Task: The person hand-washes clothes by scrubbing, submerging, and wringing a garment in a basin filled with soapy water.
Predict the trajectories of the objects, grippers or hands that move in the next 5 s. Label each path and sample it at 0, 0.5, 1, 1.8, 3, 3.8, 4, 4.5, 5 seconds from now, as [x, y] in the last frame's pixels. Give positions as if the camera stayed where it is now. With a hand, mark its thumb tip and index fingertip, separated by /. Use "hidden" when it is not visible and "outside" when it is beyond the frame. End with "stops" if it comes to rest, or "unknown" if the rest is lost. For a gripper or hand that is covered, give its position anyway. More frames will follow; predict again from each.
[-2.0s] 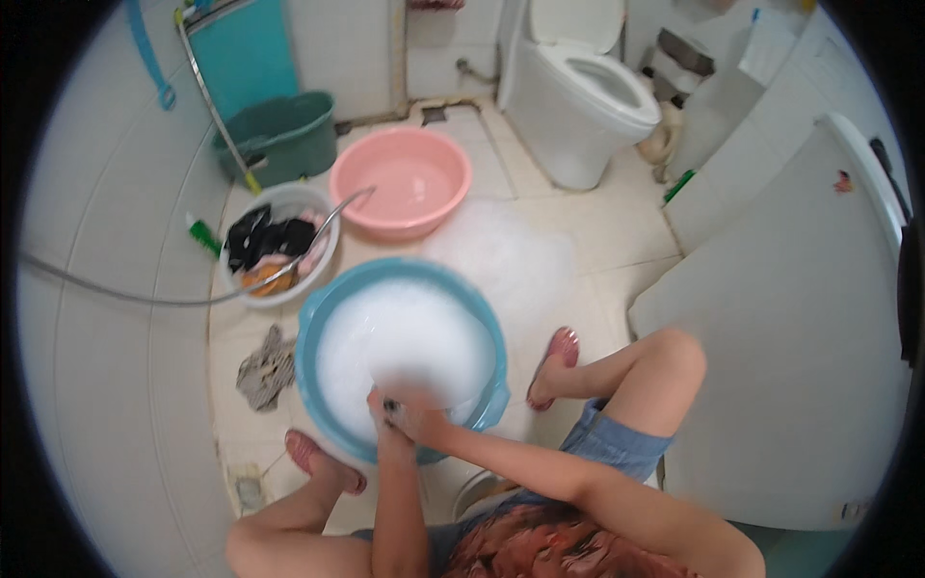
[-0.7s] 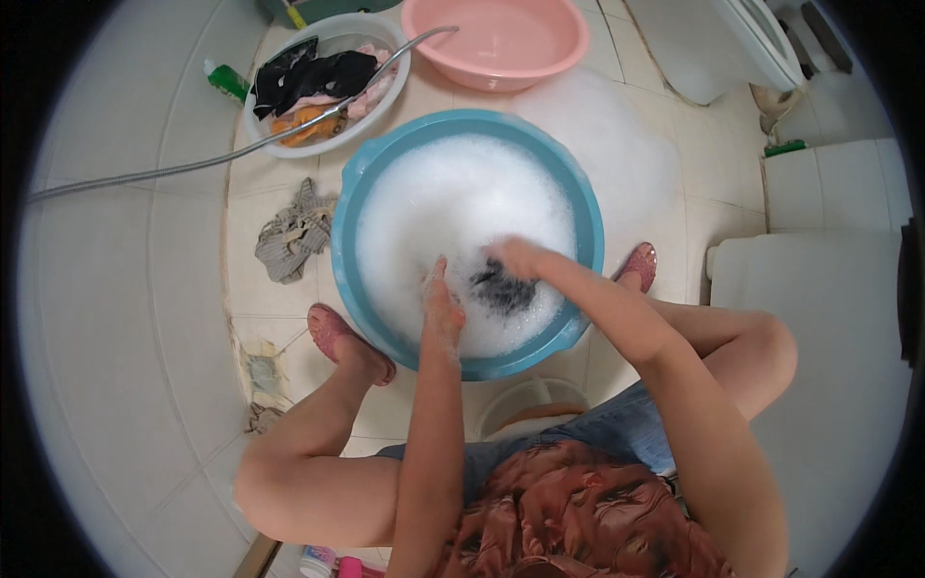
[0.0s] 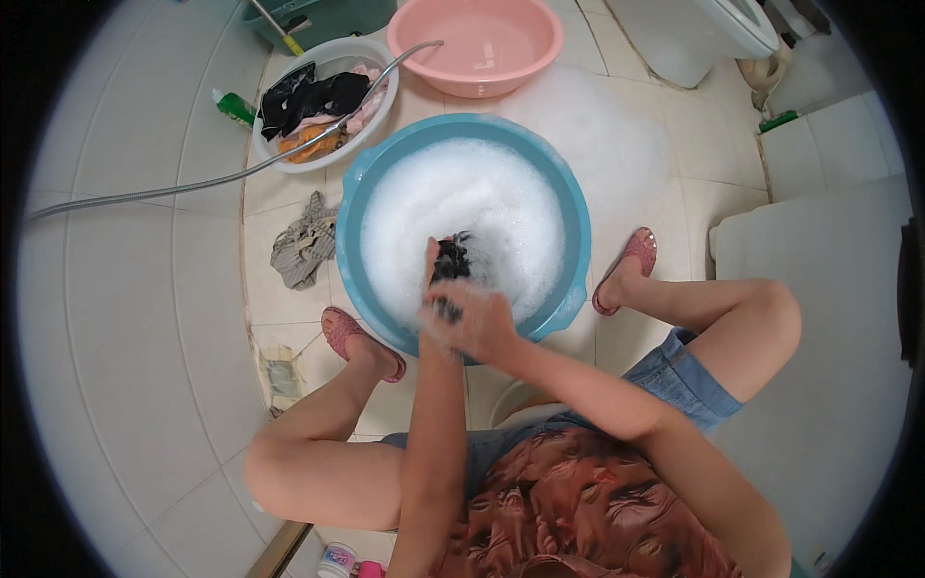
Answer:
black wet garment: [452, 269] [489, 286] [503, 267] [487, 236] [474, 237] [484, 221] [448, 238] [497, 245] [498, 278]
left hand: [457, 251]/[473, 235] [454, 241]/[472, 236] [460, 220]/[461, 210] [454, 231]/[437, 223] [462, 221]/[479, 212] [490, 216]/[486, 214] [404, 219]/[417, 217] [458, 242]/[449, 232] [482, 307]/[485, 299]
right hand: [435, 295]/[445, 286] [463, 261]/[480, 259] [488, 265]/[503, 255] [500, 208]/[498, 193] [471, 234]/[477, 229] [505, 223]/[507, 197] [538, 240]/[538, 227] [523, 247]/[527, 244] [527, 321]/[516, 306]

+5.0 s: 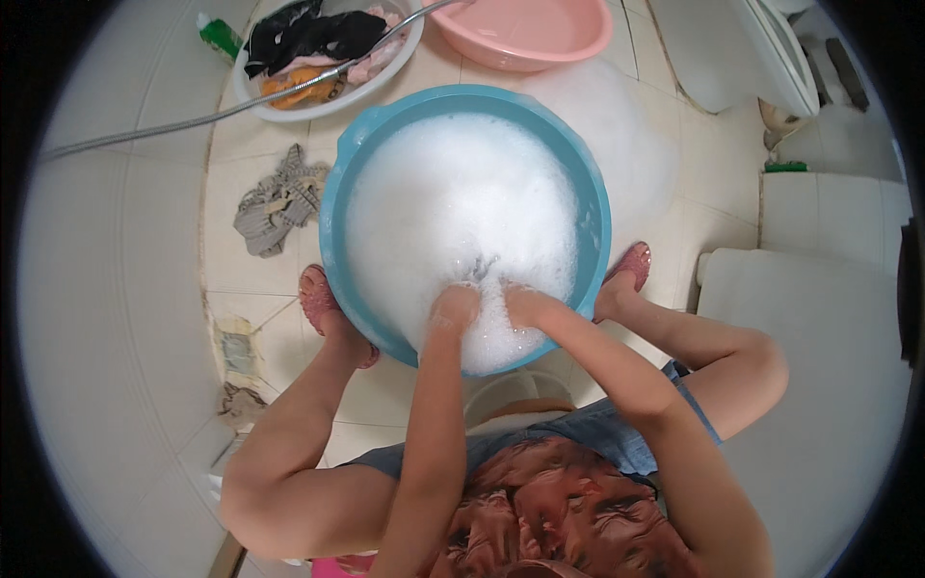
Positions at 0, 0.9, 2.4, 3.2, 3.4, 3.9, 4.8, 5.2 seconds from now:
left hand: [468, 301]/[469, 291] [504, 118]/[506, 106] [464, 136]/[456, 123] [589, 114]/[571, 105] [630, 135]/[605, 138] [637, 151]/[632, 146] [401, 219]/[383, 203] [448, 126]/[470, 111]
right hand: [511, 321]/[499, 301] [492, 221]/[487, 208] [582, 195]/[577, 183] [588, 143]/[587, 131] [635, 135]/[633, 122] [636, 183]/[637, 164] [435, 280]/[424, 251] [499, 216]/[493, 201]

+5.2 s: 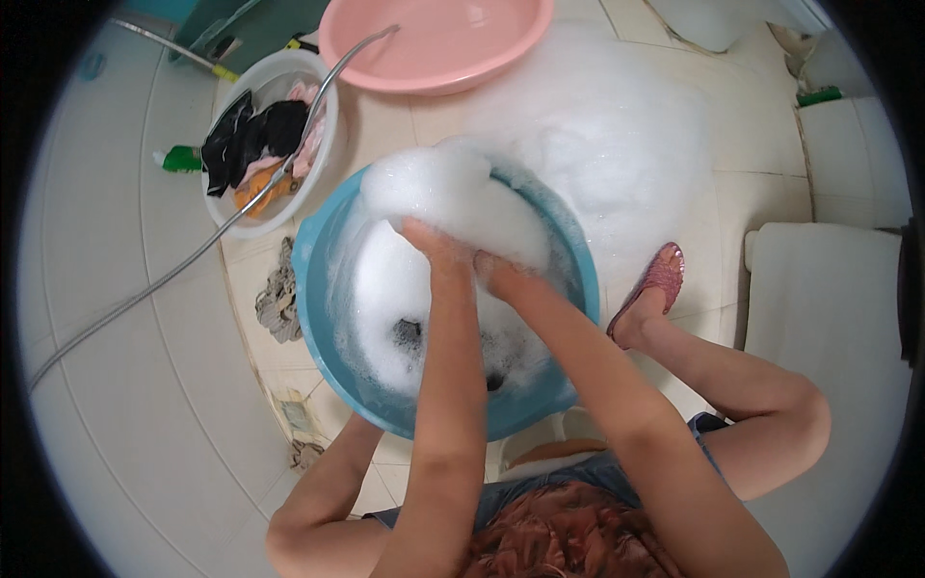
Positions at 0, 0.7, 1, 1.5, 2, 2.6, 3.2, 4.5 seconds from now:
left hand: [391, 200]/[411, 171] [424, 222]/[419, 206] [427, 260]/[419, 244] [602, 137]/[599, 121] [356, 302]/[343, 293] [519, 112]/[517, 97] [448, 319]/[442, 301] [476, 158]/[483, 136]
right hand: [486, 266]/[479, 247] [498, 294]/[477, 269] [478, 322]/[474, 306] [589, 160]/[580, 144] [442, 325]/[427, 310] [534, 212]/[528, 194] [510, 321]/[486, 313] [528, 226]/[521, 195]

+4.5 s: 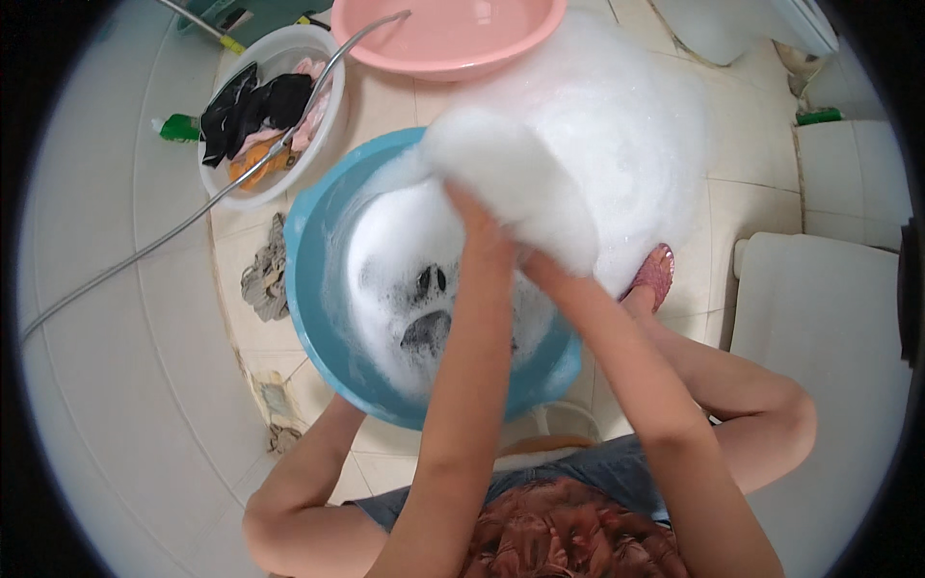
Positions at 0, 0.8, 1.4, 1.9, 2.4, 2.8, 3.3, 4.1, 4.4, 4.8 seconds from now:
black wet garment: [428, 315] [428, 315] [428, 315] [428, 315] [449, 333] [381, 355] [410, 271] [447, 267] [374, 344] [467, 302]
left hand: [486, 137]/[494, 117] [483, 249]/[468, 239] [483, 146]/[485, 127] [500, 194]/[485, 164] [432, 278]/[461, 280] [404, 307]/[422, 283] [397, 280]/[379, 270] [434, 280]/[454, 262] [372, 315]/[390, 285] [433, 292]/[429, 289]
right hand: [529, 213]/[524, 182] [516, 270]/[507, 252] [522, 200]/[515, 188] [544, 201]/[536, 174] [438, 319]/[439, 284] [387, 266]/[404, 253] [512, 224]/[526, 195] [486, 290]/[485, 267] [368, 375]/[379, 333] [512, 252]/[518, 211]

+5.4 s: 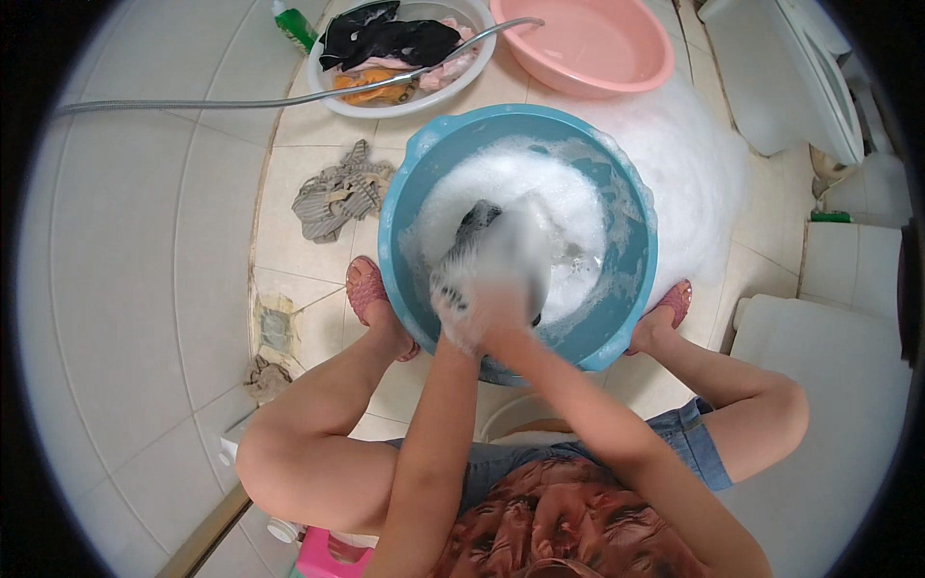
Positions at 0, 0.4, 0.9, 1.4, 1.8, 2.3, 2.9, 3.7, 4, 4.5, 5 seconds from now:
black wet garment: [477, 260] [505, 263] [507, 266] [520, 236] [478, 282] [519, 250] [512, 254] [571, 266] [538, 260] [518, 270] [495, 251]
left hand: [485, 252]/[499, 237] [500, 252]/[477, 245] [468, 235]/[495, 233] [486, 246]/[470, 233] [459, 251]/[489, 242] [488, 261]/[468, 242] [500, 242]/[505, 230] [558, 288]/[554, 253] [501, 236]/[502, 232] [491, 226]/[471, 207] [491, 224]/[512, 221]
right hand: [448, 294]/[457, 277] [538, 240]/[546, 198] [462, 278]/[481, 285] [549, 237]/[568, 210] [469, 318]/[489, 275] [562, 240]/[563, 210] [513, 246]/[523, 230] [606, 278]/[603, 200] [604, 257]/[590, 207] [507, 264]/[489, 252] [491, 271]/[504, 253]

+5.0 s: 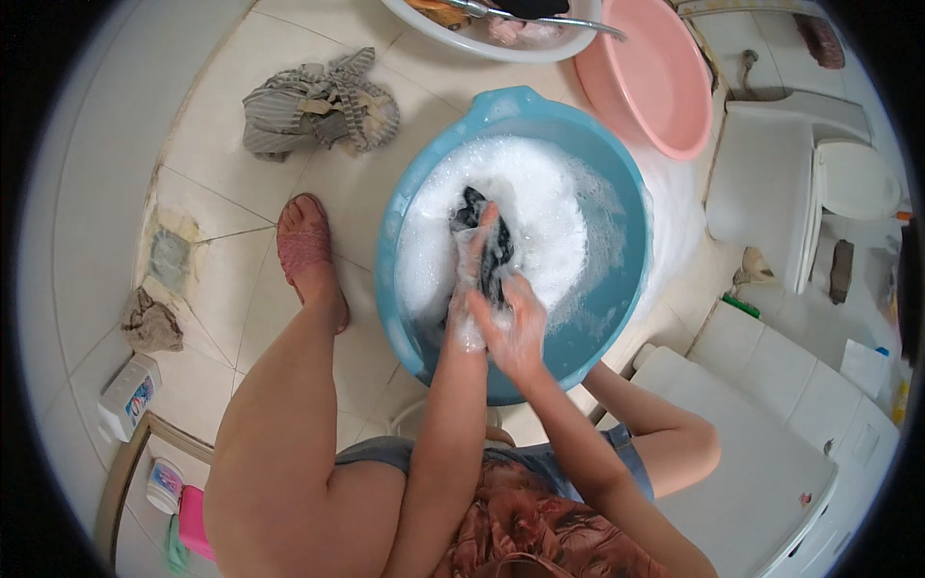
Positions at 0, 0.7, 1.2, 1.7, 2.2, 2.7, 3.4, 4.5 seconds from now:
black wet garment: [484, 249] [506, 219] [500, 273] [497, 244] [562, 239] [581, 264] [550, 246] [524, 253]
left hand: [484, 214]/[495, 213] [487, 211]/[469, 210] [504, 229]/[499, 236] [504, 233]/[516, 235] [495, 214]/[487, 193] [573, 270]/[562, 244] [491, 213]/[471, 190] [517, 228]/[524, 234]
right hand: [488, 277]/[501, 258] [525, 217]/[541, 210] [513, 269]/[513, 264] [508, 261]/[517, 271] [637, 285]/[653, 264] [622, 274]/[627, 251] [611, 261]/[607, 244] [529, 236]/[532, 248]

